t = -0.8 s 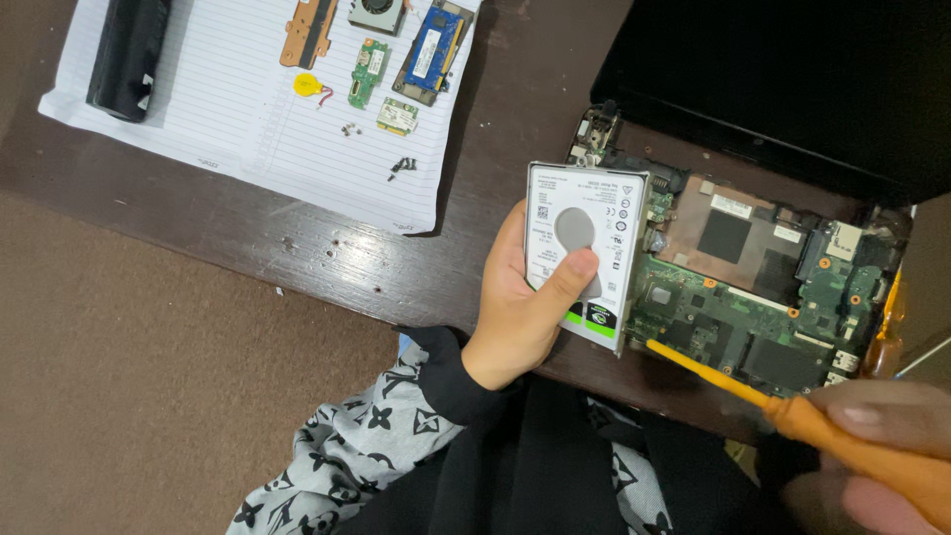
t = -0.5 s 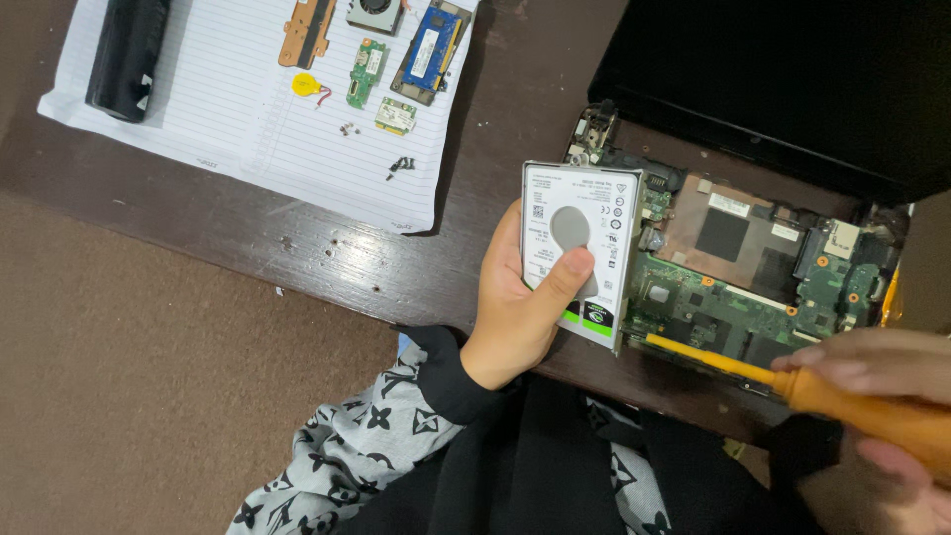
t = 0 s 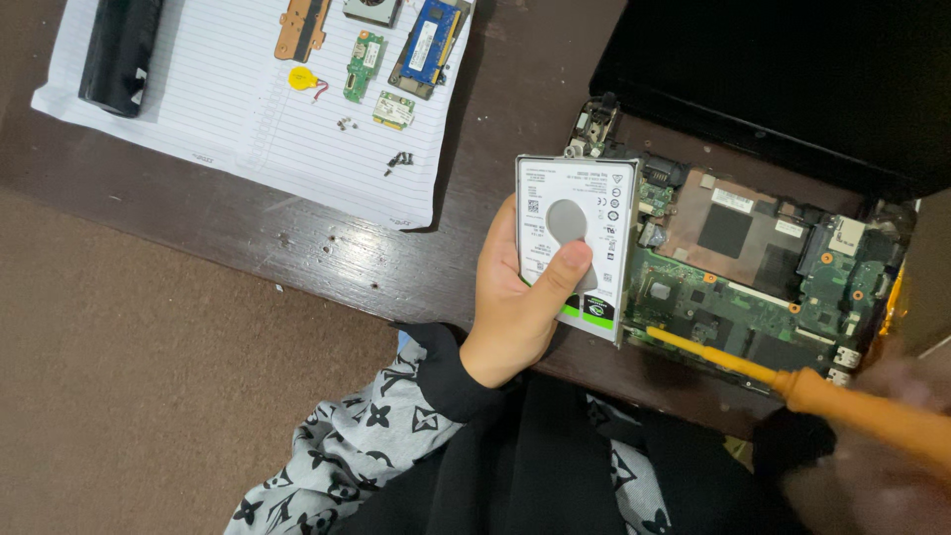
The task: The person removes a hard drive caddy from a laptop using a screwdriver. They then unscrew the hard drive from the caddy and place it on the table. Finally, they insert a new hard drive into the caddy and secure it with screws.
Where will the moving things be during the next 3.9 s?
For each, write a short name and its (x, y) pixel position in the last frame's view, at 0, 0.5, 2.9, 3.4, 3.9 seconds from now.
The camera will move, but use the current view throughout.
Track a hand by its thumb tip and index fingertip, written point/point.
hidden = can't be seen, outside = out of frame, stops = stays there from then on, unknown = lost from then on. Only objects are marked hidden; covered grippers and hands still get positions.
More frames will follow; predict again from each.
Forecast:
orange-yellow screwdriver: (810, 392) (815, 390) (797, 417) (801, 397) (804, 383)
left hand: (580, 243)/(566, 203) (584, 242)/(569, 198) (599, 285)/(566, 191) (599, 280)/(560, 191) (607, 280)/(566, 184)
right hand: (924, 401)/(901, 423) (911, 380)/(932, 447) (837, 468)/(889, 434) unknown

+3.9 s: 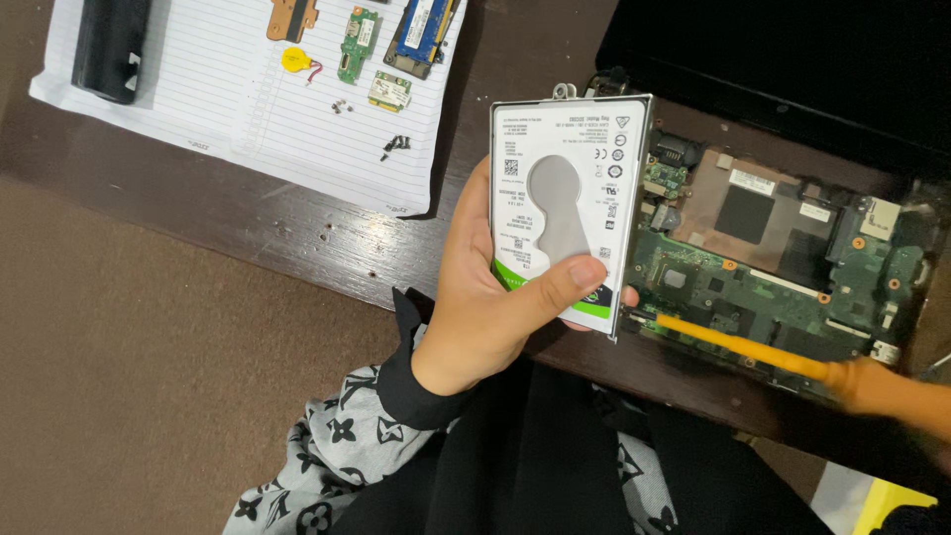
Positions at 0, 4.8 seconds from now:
white-labeled hard drive in metal caddy: (565, 213) (686, 301)
orange-yellow screwdriver: (825, 373) (902, 321)
left hand: (600, 267)/(559, 165) (685, 303)/(692, 228)
right hand: (901, 421)/(892, 396) outside

